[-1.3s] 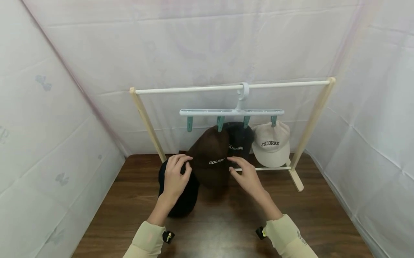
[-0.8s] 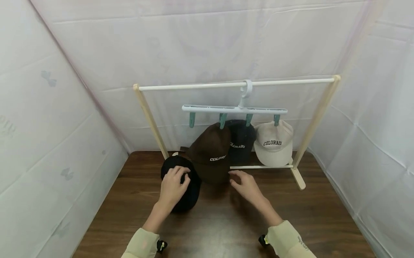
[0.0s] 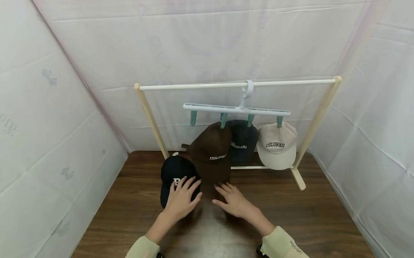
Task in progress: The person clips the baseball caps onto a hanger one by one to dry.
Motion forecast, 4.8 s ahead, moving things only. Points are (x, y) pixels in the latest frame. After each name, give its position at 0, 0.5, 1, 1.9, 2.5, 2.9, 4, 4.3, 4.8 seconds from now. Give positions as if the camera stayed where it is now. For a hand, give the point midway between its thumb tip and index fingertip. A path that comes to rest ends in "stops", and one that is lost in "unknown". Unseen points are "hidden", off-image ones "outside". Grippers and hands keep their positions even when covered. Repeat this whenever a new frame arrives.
navy baseball cap with white R: (180, 181) (180, 181) (180, 181) (180, 181) (178, 184) (177, 190) (177, 196) stops
left hand: (196, 188) (190, 187) (185, 180) (172, 168) (169, 160) (166, 165) (161, 169) (162, 170) (163, 173)
right hand: (208, 195) (202, 195) (188, 194) (175, 184) (176, 171) (175, 167) (175, 172) stops

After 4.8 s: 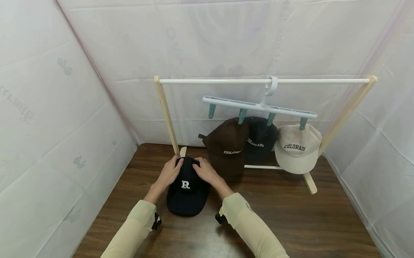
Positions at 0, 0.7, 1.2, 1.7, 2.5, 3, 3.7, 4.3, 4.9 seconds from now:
navy baseball cap with white R: (187, 186) (186, 188) (186, 188) (188, 188) (186, 185) (185, 184) (183, 181) (189, 179) (184, 169)
left hand: (177, 160) (177, 163) (178, 163) (179, 164) (179, 160) (179, 159) (177, 154) (180, 152) (179, 143)
right hand: (189, 162) (189, 165) (189, 164) (189, 164) (188, 163) (187, 162) (185, 157) (188, 155) (188, 146)

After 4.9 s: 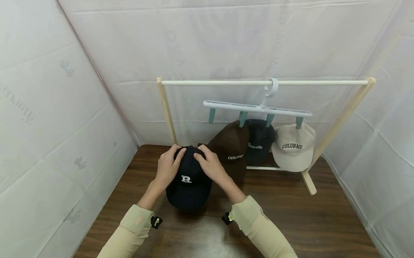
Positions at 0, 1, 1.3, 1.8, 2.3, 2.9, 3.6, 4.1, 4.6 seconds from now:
navy baseball cap with white R: (188, 179) (184, 173) (182, 170) (181, 167) (178, 165) (177, 164) (190, 166) (201, 171) (197, 165)
left hand: (179, 151) (178, 146) (177, 143) (176, 140) (174, 137) (172, 136) (181, 137) (192, 141) (189, 136)
right hand: (189, 155) (188, 150) (186, 148) (184, 144) (182, 142) (180, 140) (192, 139) (202, 141) (199, 136)

